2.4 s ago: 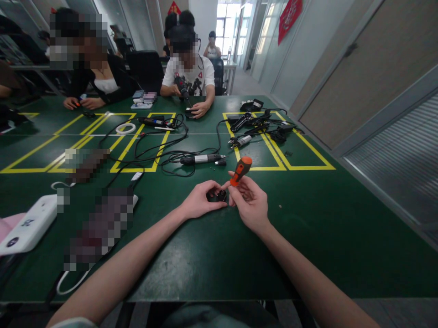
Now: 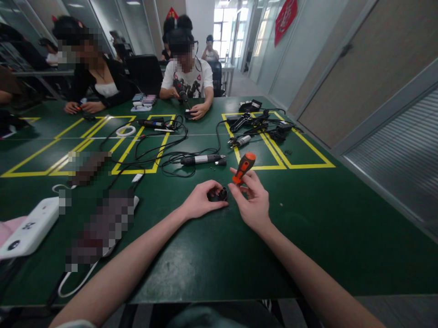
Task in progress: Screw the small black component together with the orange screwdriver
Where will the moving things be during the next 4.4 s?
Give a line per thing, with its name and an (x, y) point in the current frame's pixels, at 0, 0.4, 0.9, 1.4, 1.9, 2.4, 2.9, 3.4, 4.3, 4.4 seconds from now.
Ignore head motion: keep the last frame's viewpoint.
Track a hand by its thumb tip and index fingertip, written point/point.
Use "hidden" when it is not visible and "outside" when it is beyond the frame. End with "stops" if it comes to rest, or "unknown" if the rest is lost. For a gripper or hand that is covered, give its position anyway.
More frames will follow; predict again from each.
right hand: (230, 184)/(227, 172) (226, 187)/(229, 174) (226, 188)/(223, 184) (228, 187)/(226, 179) (228, 187)/(228, 173) (228, 187)/(229, 174) (227, 188)/(227, 180) (227, 186)/(223, 177) (227, 186)/(226, 172) (229, 185)/(227, 169)

